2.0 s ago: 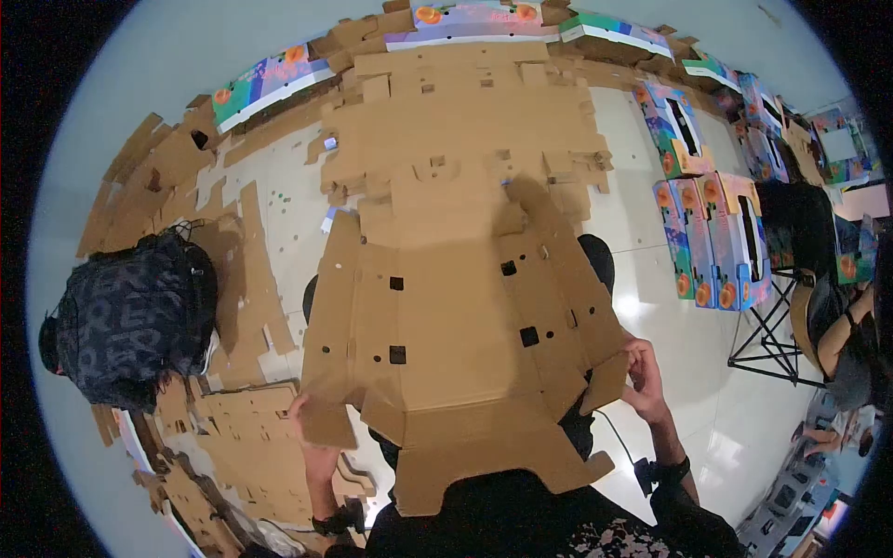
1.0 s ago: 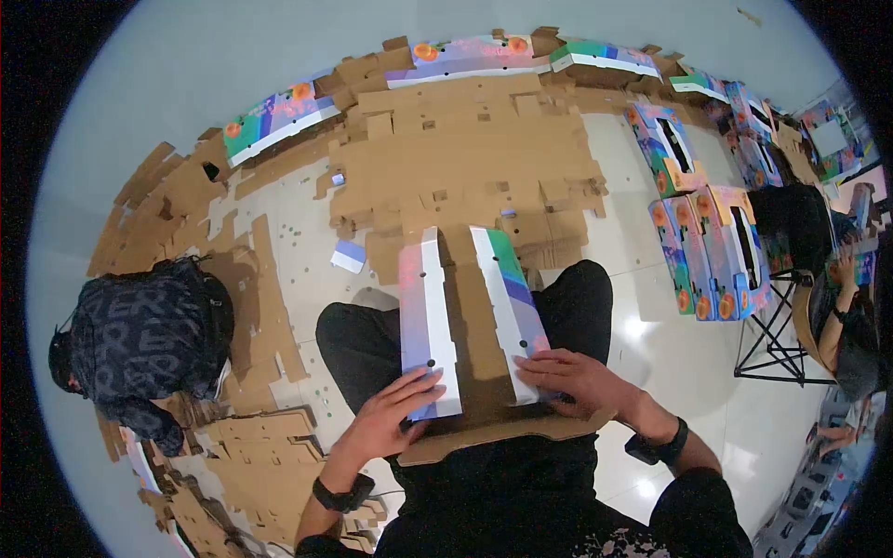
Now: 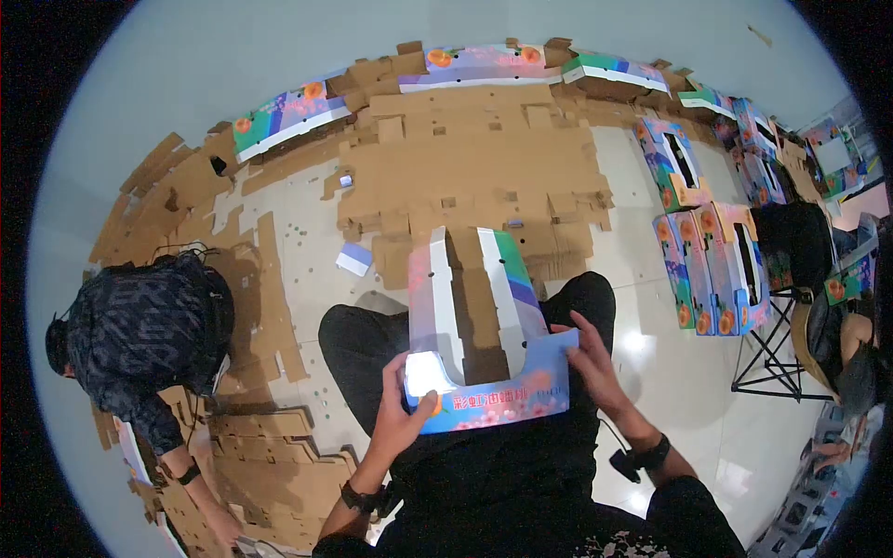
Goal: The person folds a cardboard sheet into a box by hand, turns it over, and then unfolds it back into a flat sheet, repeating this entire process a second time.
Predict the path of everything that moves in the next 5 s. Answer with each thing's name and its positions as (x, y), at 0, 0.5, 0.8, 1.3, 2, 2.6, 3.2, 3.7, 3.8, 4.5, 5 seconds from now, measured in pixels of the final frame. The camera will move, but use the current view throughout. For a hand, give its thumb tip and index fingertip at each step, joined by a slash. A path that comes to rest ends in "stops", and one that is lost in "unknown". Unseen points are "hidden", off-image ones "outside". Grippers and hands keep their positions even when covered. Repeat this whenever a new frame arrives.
peach-printed cardboard box blank: (483, 335) (477, 327) (475, 325) (473, 322) (468, 292) (470, 351) (464, 199) (492, 332) (489, 357) (483, 362) (480, 344)
left hand: (434, 392)/(412, 356) (433, 373)/(415, 342) (433, 373)/(414, 344) (430, 369)/(415, 340) (434, 380)/(389, 335) (366, 398)/(339, 346) (313, 299)/(343, 258) (415, 334)/(428, 314) (429, 356)/(444, 342) (430, 440)/(400, 397) (446, 410)/(424, 353)
right hand: (566, 355)/(567, 316) (542, 343)/(543, 319) (543, 340)/(540, 316) (538, 335)/(533, 319) (537, 356)/(558, 308) (601, 401)/(590, 340) (515, 370)/(536, 288) (560, 317)/(553, 294) (550, 351)/(542, 319) (563, 427)/(574, 377) (536, 397)/(546, 362)

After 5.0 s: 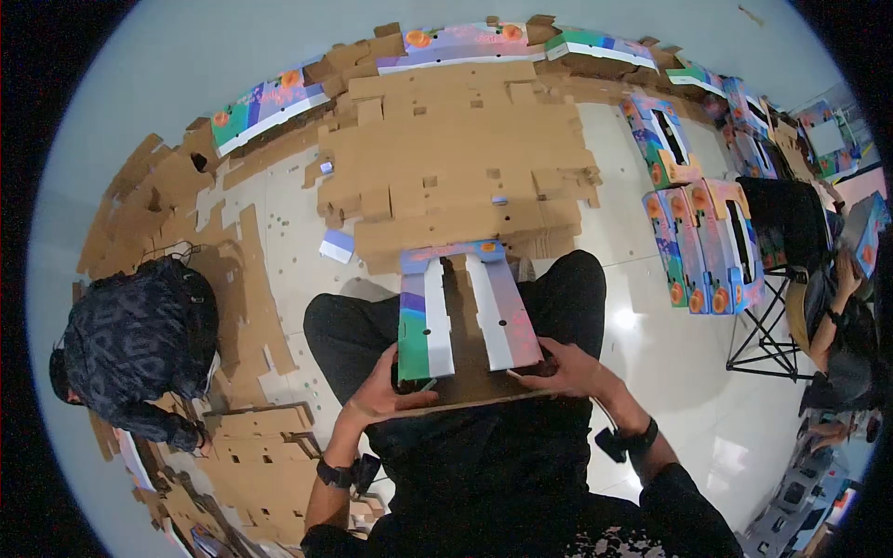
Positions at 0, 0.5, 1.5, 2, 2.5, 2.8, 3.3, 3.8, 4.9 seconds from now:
peach-printed cardboard box blank: (465, 328) (465, 330) (462, 323) (463, 322) (457, 316) (568, 220) (751, 242) (740, 230) (737, 234)
peach-printed cardboard box blank: (458, 145) (458, 145) (458, 145) (458, 145) (458, 145) (458, 145) (458, 145) (458, 145) (472, 121)
left hand: (432, 398)/(408, 340) (402, 388)/(397, 352) (396, 319)/(407, 320) (403, 323)/(406, 315) (428, 402)/(373, 354) (551, 384)/(488, 323) (496, 369)/(496, 340) (386, 372)/(388, 357) (392, 371)/(393, 362)
right hand: (525, 382)/(535, 345) (543, 376)/(531, 351) (525, 310)/(518, 298) (522, 311)/(515, 297) (565, 346)/(574, 308) (565, 368)/(579, 327) (759, 272)/(769, 271) (751, 234)/(763, 230) (618, 168)/(613, 185)

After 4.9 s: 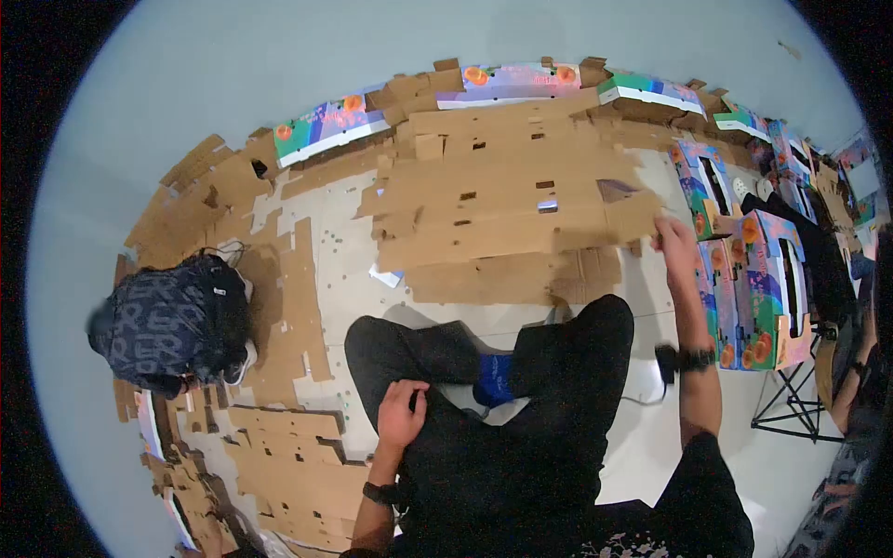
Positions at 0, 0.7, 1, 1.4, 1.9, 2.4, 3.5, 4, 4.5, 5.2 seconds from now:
peach-printed cardboard box blank: (509, 188) (486, 324) (482, 332) (490, 376) (489, 379) (490, 365) (490, 374) (491, 362) (492, 354) (493, 352)
left hand: (422, 395)/(424, 387) (435, 438)/(429, 406) (453, 432)/(447, 393) (423, 474)/(413, 451) (381, 443)/(354, 412) (409, 457)/(377, 437) (426, 453)/(456, 419) (447, 415)/(424, 383) (418, 368)/(431, 355) (410, 363)/(416, 346)
right hand: (656, 223)/(650, 240) (567, 435)/(590, 404) (560, 422)/(571, 401) (573, 489)/(573, 462) (612, 446)/(635, 400) (594, 445)/(616, 422) (571, 454)/(545, 409) (552, 400)/(564, 377) (552, 383)/(565, 353) (559, 372)/(560, 354)

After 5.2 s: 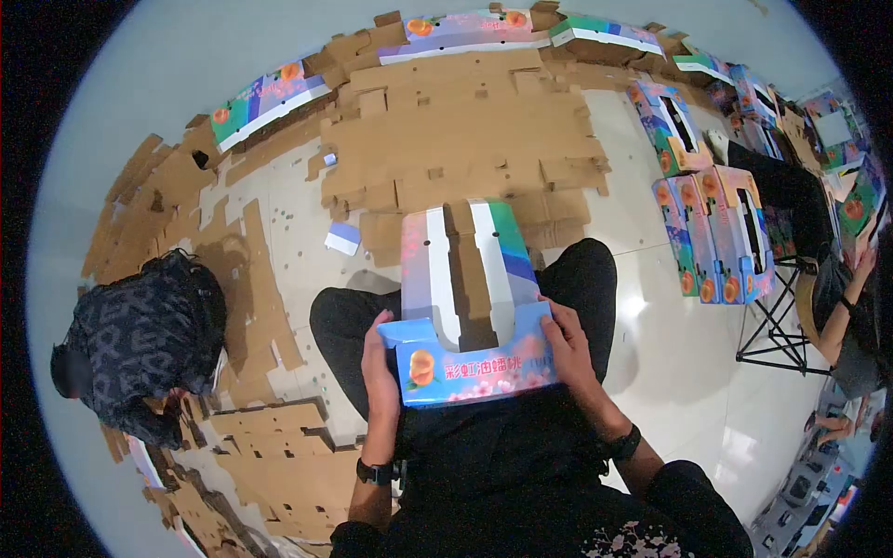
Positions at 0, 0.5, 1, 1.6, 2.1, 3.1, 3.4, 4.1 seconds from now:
peach-printed cardboard box blank: (472, 307) (474, 306) (472, 299) (449, 288) (443, 276) (434, 198) (473, 309) (480, 340)
left hand: (382, 333)/(385, 313) (401, 332)/(403, 310) (411, 341)/(408, 319) (338, 329)/(256, 251) (311, 276)/(309, 242) (285, 159)/(316, 127) (373, 265)/(393, 252) (421, 403)/(410, 370)
right hand: (544, 320)/(542, 301) (543, 320)/(541, 299) (529, 316)/(527, 299) (595, 376)/(595, 300) (661, 250)/(684, 194) (534, 182)/(532, 124) (551, 252)/(536, 224) (567, 364)/(581, 315)

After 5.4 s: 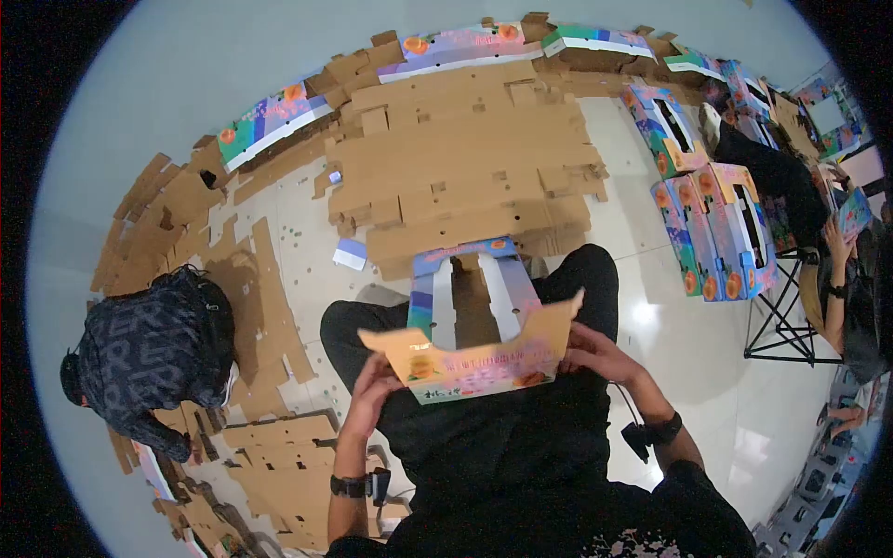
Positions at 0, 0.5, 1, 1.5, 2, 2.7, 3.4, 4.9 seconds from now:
peach-printed cardboard box blank: (474, 325) (476, 322) (477, 323) (477, 322) (474, 310) (640, 217) (747, 212) (748, 215)
left hand: (393, 378)/(389, 344) (413, 319)/(405, 304) (410, 320)/(422, 315) (409, 321)/(416, 317) (415, 356)/(409, 337) (643, 339)/(625, 281) (706, 470)/(730, 454) (477, 381)/(476, 369)
right hand: (562, 354)/(554, 327) (531, 302)/(540, 279) (534, 301)/(528, 298) (531, 310)/(531, 295) (551, 327)/(555, 299) (685, 285)/(688, 282) (767, 238)/(761, 241) (570, 204)/(582, 208)

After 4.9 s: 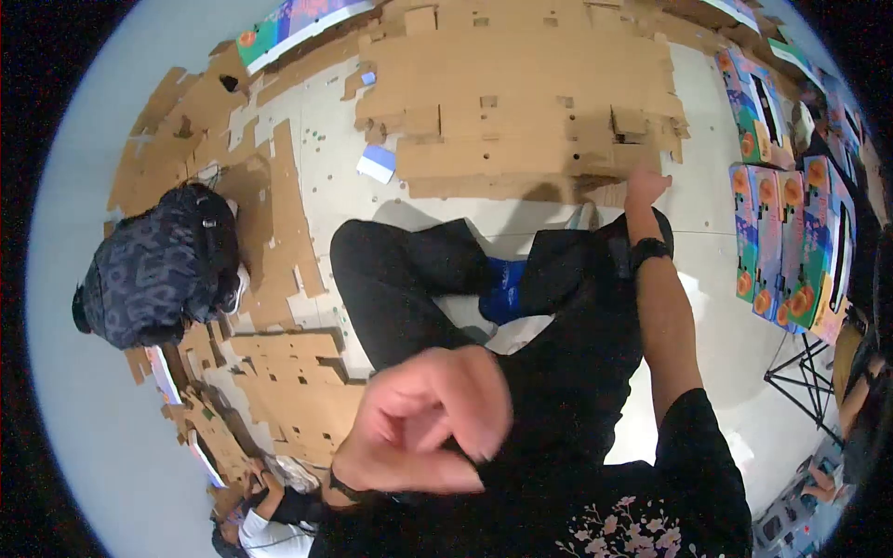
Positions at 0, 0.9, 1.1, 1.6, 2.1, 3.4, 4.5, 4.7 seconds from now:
peach-printed cardboard box blank: (522, 67) (522, 67) (522, 67) (521, 64) (489, 43) (473, 281) (484, 311) (485, 305)
left hand: (464, 477)/(471, 444) (393, 329)/(388, 328) (394, 327)/(390, 327) (392, 329)/(389, 328) (391, 335)/(386, 334) (385, 377)/(326, 356) (413, 400)/(331, 316) (420, 389)/(350, 302)
right hand: (640, 155)/(652, 162) (637, 156)/(659, 174) (632, 157)/(657, 173) (631, 154)/(643, 163) (739, 126)/(723, 116) (556, 411)/(560, 378) (639, 392)/(677, 355) (618, 373)/(656, 324)

